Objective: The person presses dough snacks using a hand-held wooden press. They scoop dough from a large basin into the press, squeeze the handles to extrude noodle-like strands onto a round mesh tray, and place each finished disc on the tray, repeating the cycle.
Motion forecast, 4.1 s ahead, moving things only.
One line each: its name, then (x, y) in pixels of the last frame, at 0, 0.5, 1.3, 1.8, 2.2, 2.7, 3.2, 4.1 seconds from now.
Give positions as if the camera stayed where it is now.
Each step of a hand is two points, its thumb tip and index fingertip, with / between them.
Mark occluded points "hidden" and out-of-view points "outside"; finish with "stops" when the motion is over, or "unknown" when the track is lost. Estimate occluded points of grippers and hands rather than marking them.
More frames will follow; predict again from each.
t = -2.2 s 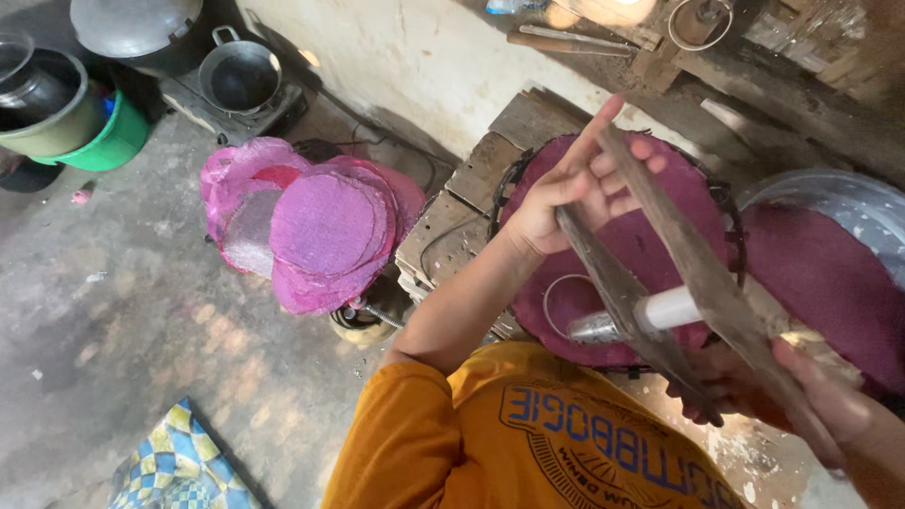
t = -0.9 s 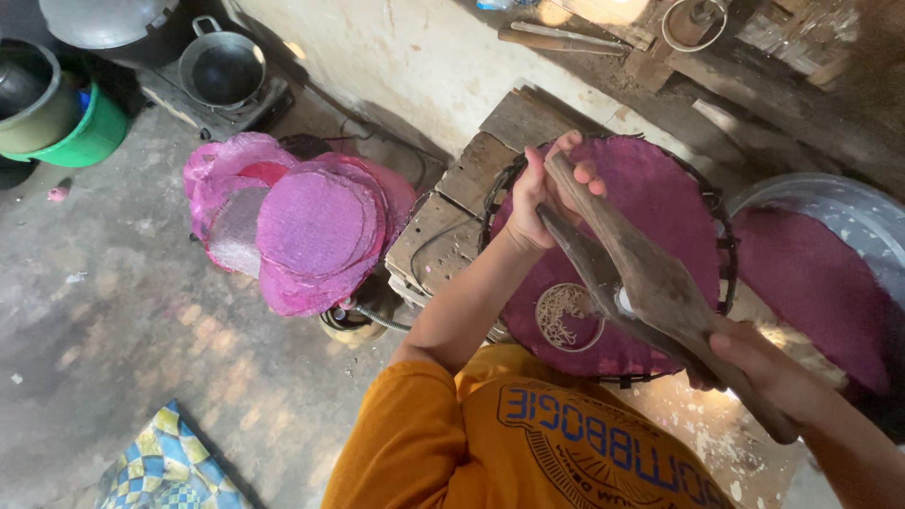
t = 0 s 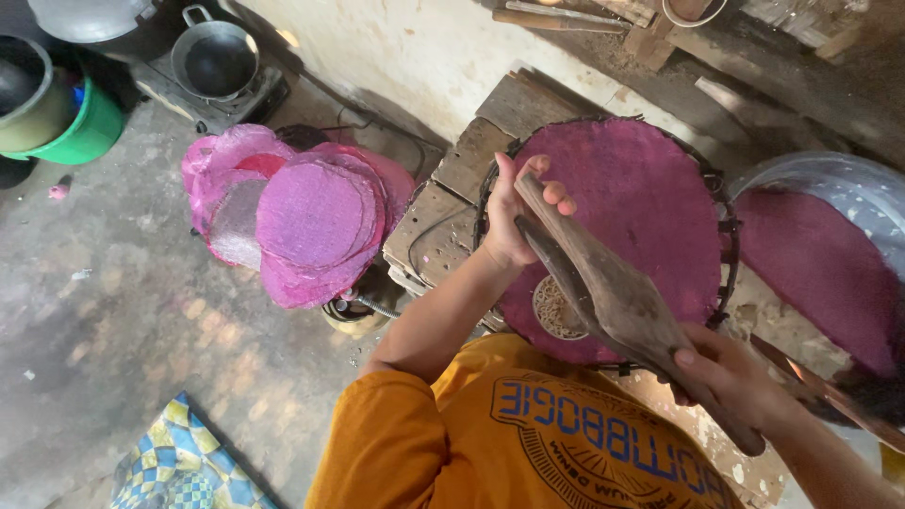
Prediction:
wooden press plunger with white piston: (629, 304) (607, 231) (442, 243) (472, 229) (599, 190) (626, 208) (589, 207) (592, 225)
wooden press base with metal barrel: (585, 304) (561, 229) (495, 277) (521, 281) (552, 203) (588, 226) (561, 226) (564, 237)
white ring mold: (564, 305) (564, 305) (572, 290) (547, 247) stops
left hand: (494, 157)/(543, 168) (599, 268)/(595, 200) (485, 249)/(471, 190) (504, 258)/(485, 188) (552, 233)/(546, 177) (471, 83)/(535, 64) (446, 80)/(496, 71) (461, 96)/(503, 105)
right hand: (678, 350)/(663, 346) (679, 302)/(622, 271) (602, 279)/(611, 276) (572, 231)/(584, 232) (645, 232)/(583, 270) (684, 230)/(658, 274) (641, 221)/(622, 264) (642, 246)/(636, 272)

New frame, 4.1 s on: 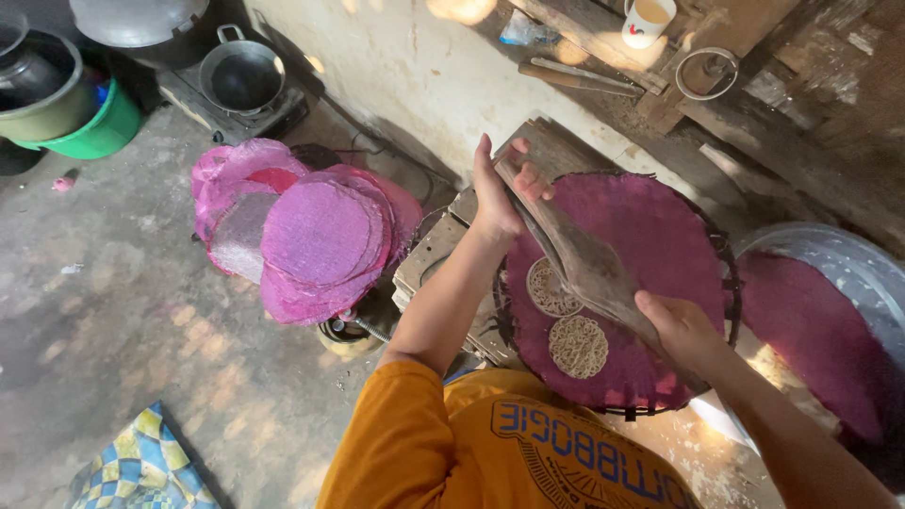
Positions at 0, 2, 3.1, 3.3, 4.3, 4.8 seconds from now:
wooden press plunger with white piston: (597, 271) outside (768, 399) (766, 403) (768, 411) (743, 407)
wooden press base with metal barrel: (568, 280) (768, 358) (675, 343) (679, 349) (751, 370) (747, 352)
long wooden spatula: (807, 450) (807, 450) (758, 388) (764, 390) (877, 452) outside
left hand: (483, 139)/(523, 151) (751, 381)/(818, 350) (703, 354)/(723, 317) (704, 370)/(726, 328) (737, 385)/(773, 349) (752, 373)/(784, 323)
right hand: (642, 296)/(634, 320) outside (713, 389)/(709, 384) (759, 397)/(753, 386) outside/(891, 459) outside

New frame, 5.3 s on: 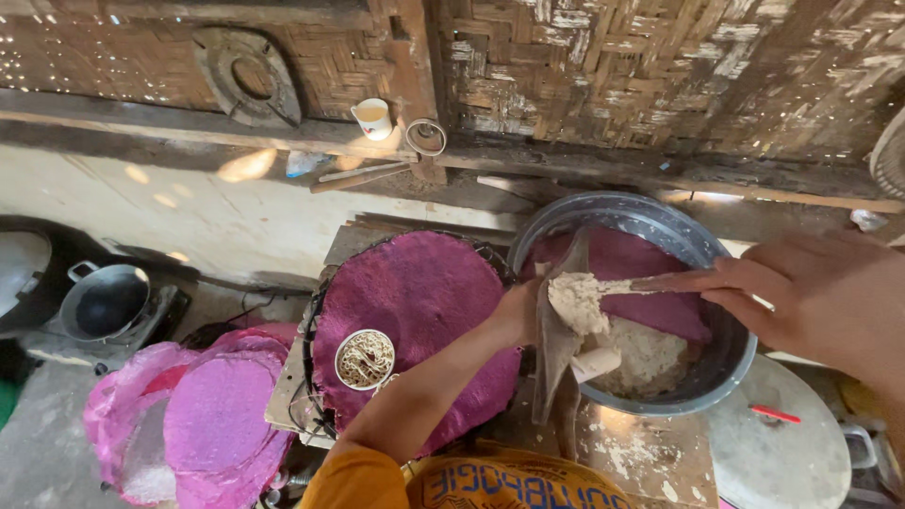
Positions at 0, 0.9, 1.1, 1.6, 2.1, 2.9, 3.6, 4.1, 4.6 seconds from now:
wooden press plunger with white piston: (580, 370) (580, 365) (579, 369) (597, 359) (595, 369) (573, 367) (513, 325) (468, 305) (434, 309)
wooden press base with metal barrel: (560, 318) (569, 311) (576, 315) (552, 284) (580, 295) (544, 283) (385, 342) (422, 358) (399, 334)
long wooden spatula: (693, 281) (701, 286) (707, 286) (635, 319) (675, 324) (641, 343) (620, 386) (620, 386) hidden
left hand: (567, 327)/(569, 290) (566, 316)/(567, 291) (574, 316)/(573, 299) (571, 292)/(568, 260) (572, 306)/(569, 276) (549, 289)/(544, 271) (404, 365)/(401, 300) (421, 374)/(423, 328) (404, 352)/(404, 317)
right hand: (720, 294)/(726, 272) (701, 294)/(711, 282) (644, 309)/(644, 300) (643, 327)/(642, 328) (674, 328)/(694, 328) (650, 352)/(660, 343) (564, 330)/(499, 315) (484, 300)/(453, 297) (445, 390)/(442, 281)

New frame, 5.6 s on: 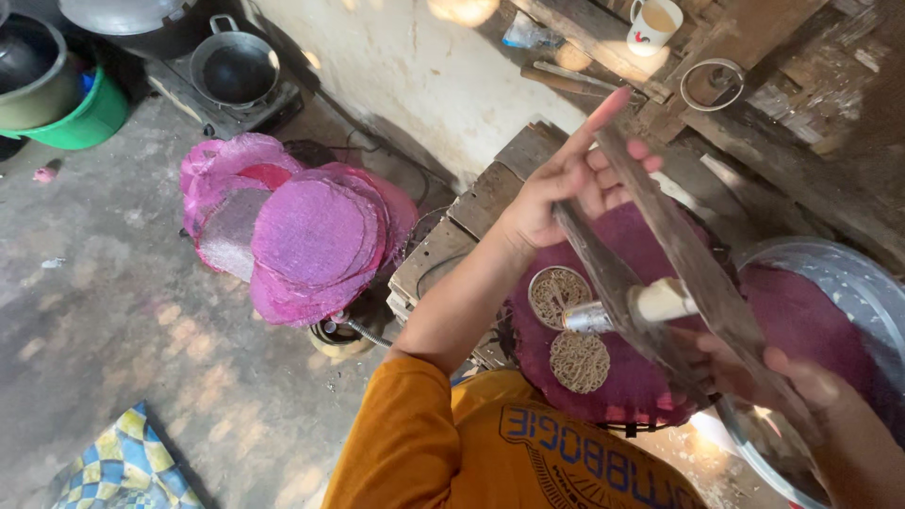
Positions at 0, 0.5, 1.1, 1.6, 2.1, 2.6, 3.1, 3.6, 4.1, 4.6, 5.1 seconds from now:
wooden press plunger with white piston: (714, 294) (662, 288) (630, 293) (614, 226) (440, 238) (466, 235) (624, 206) (683, 218) (638, 224) (631, 197) (611, 225)
wooden press base with metal barrel: (626, 304) (606, 301) (584, 303) (560, 230) (492, 250) (512, 241) (565, 209) (617, 233) (593, 237) (595, 212) (579, 239)
white ring mold: (560, 297) (560, 297) (560, 297) (560, 297) (550, 302) (557, 241) stops
left hand: (576, 172)/(620, 102) (507, 160)/(560, 142) (486, 154)/(542, 142) (572, 259)/(573, 202) (478, 233)/(481, 183) (506, 233)/(510, 185) (559, 233)/(552, 184) (546, 45)/(623, 37) (496, 87)/(553, 81) (507, 42)/(559, 49) (492, 92)/(536, 106)
right hand: (771, 359)/(675, 336) (715, 340)/(697, 338) (676, 351)/(668, 352) (666, 303)/(603, 265) (577, 293)/(589, 292) (585, 227)/(592, 229) (675, 268)/(584, 262) (721, 235)/(641, 285) (675, 248)/(634, 273) (671, 221)/(643, 249) (651, 257)/(634, 286)

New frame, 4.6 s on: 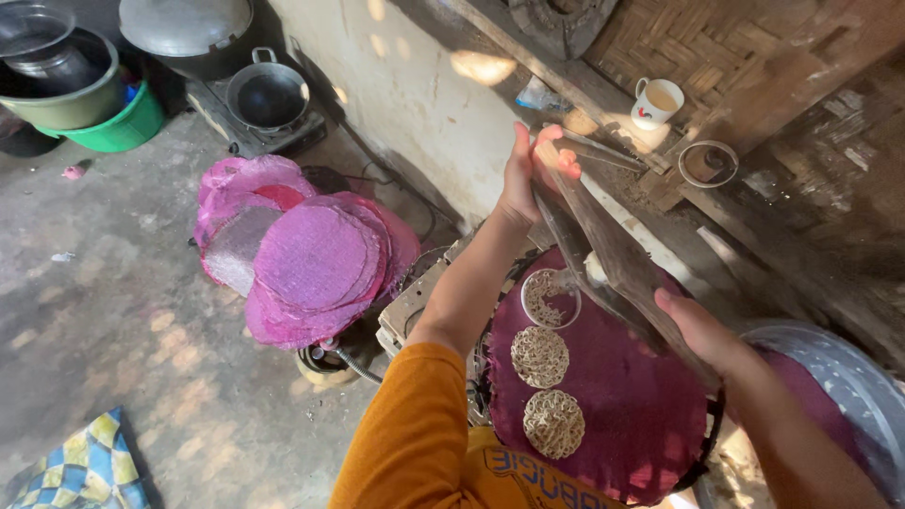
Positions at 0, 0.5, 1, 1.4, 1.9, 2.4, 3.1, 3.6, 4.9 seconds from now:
wooden press plunger with white piston: (622, 264) (601, 289) (606, 290) (589, 255) (389, 323) (386, 353) (636, 387) (680, 448) (667, 429)
wooden press base with metal barrel: (587, 274) (569, 299) (574, 297) (551, 247) (443, 367) (439, 407) (594, 374) (643, 436) (636, 417)
white ring mold: (550, 298) (550, 298) (550, 298) (550, 298) (543, 292) (627, 390) (609, 437) stops
left hand: (515, 112)/(562, 123) (498, 154)/(537, 170) (500, 152)/(545, 167) (564, 273)/(567, 242) (437, 330)/(436, 279) (440, 338)/(444, 300) (604, 400)/(601, 338) (598, 260)/(658, 280) (610, 265)/(670, 304)
right hand: (662, 291)/(634, 315) (640, 325)/(621, 351) (641, 325)/(627, 353) (630, 295)/(590, 304) (565, 291)/(572, 294) (655, 388)/(661, 382) (672, 481)/(617, 455) (719, 485)/outside (701, 488)/outside

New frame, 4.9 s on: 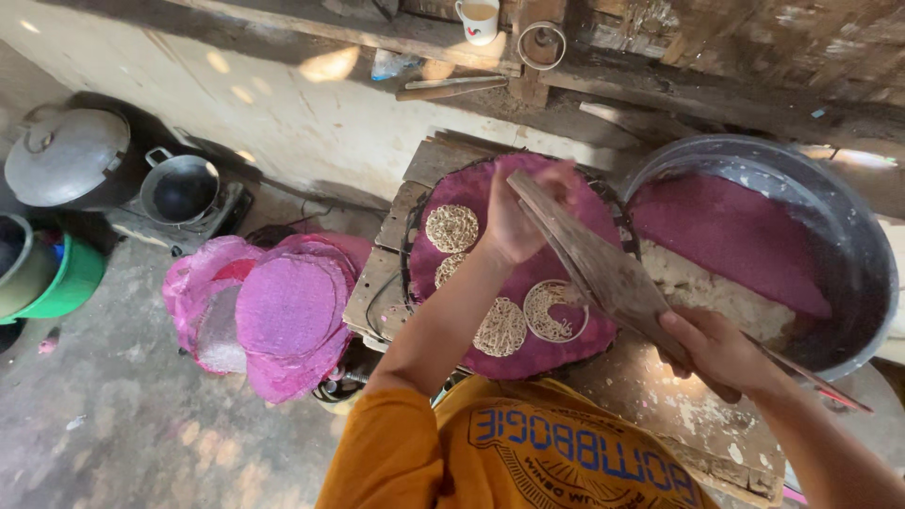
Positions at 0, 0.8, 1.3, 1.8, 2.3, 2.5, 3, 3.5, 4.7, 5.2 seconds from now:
wooden press plunger with white piston: (619, 283) (665, 279) (761, 225) (904, 344) (754, 240) (735, 249) (704, 274) (649, 305) (656, 321) (685, 308)
wooden press base with metal barrel: (591, 287) (628, 280) (706, 254) (617, 258) (565, 229) (553, 236) (549, 269) (580, 277) (643, 236) (674, 264)
long wooden spatula: (806, 375) (806, 375) (806, 375) (806, 375) (806, 375) (785, 360) (785, 338) (823, 343) outside outside
left hand: (500, 171)/(563, 176) (573, 299)/(572, 294) (686, 274)/(671, 256) (622, 280)/(640, 236) (632, 265)/(632, 196) (618, 263)/(613, 220) (607, 282)/(611, 227) (595, 313)/(606, 264) (652, 246)/(651, 225) (670, 272)/(672, 250)
right hand: (664, 314)/(663, 344) (711, 333)/(686, 347) (716, 247)/(780, 194) outside (704, 309)/(722, 291) (727, 346)/(724, 339) (728, 333)/(720, 326) (768, 341)/(751, 332) (878, 302)/(872, 267) (793, 296)/(829, 283)

